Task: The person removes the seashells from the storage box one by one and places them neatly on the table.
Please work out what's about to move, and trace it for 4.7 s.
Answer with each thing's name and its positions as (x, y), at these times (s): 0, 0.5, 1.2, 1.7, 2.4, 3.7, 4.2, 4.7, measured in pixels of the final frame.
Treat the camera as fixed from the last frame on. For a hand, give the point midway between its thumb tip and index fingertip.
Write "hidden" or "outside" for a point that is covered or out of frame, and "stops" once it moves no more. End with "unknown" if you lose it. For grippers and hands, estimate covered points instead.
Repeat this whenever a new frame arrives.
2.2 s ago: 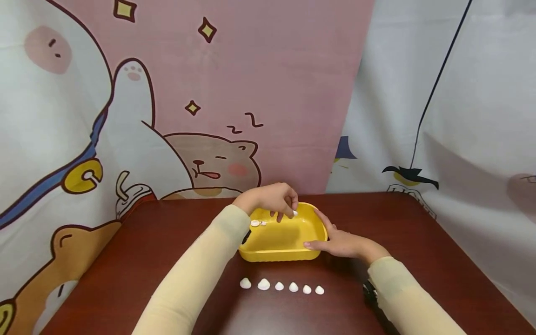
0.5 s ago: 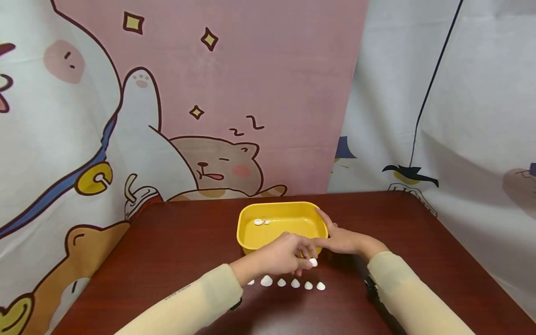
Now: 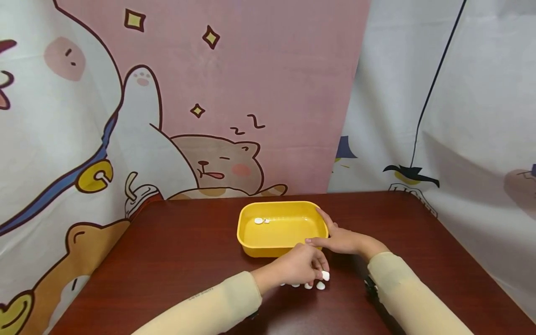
small white seashell: (326, 275) (335, 277) (335, 278) (341, 282) (343, 282) (337, 289) stops
left hand: (330, 277) (339, 279) (338, 280) (341, 281) (354, 284) (342, 292) (332, 276) (281, 199)

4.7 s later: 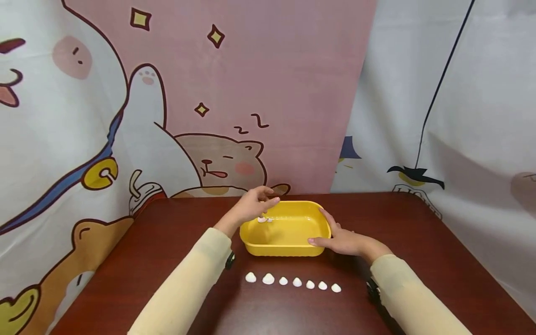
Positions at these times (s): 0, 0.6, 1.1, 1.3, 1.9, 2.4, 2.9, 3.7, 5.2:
larger white seashell: (261, 220) (269, 224) (276, 228) (275, 229) (277, 232) (287, 231) (298, 230) (330, 268) (342, 285)
left hand: (284, 199) (281, 222) (282, 229) (281, 233) (283, 236) (287, 232) (305, 232) (339, 267) (345, 286)

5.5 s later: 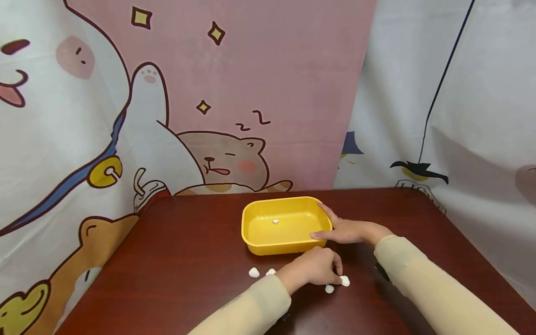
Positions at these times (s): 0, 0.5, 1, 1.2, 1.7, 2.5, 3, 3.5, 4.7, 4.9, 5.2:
small white seashell: (329, 288) (329, 288) (329, 288) (329, 288) (336, 291) (351, 275) stops
left hand: (346, 283) (349, 285) (346, 282) (345, 282) (346, 283) (355, 278) (348, 280) (357, 279) (286, 217) (283, 219) (280, 223)

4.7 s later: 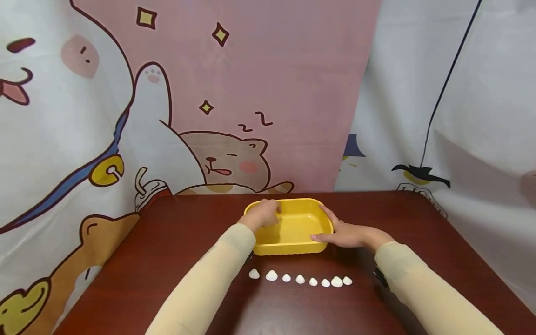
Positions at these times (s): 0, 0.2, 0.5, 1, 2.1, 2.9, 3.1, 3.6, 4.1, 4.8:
small white seashell: hidden hidden hidden (278, 217) (240, 272) (242, 272) (242, 272) (241, 273) (241, 272) hidden
left hand: (287, 218) (284, 221) (281, 224) (286, 219) (247, 277) (248, 275) (249, 275) (248, 275) (251, 275) (268, 280)

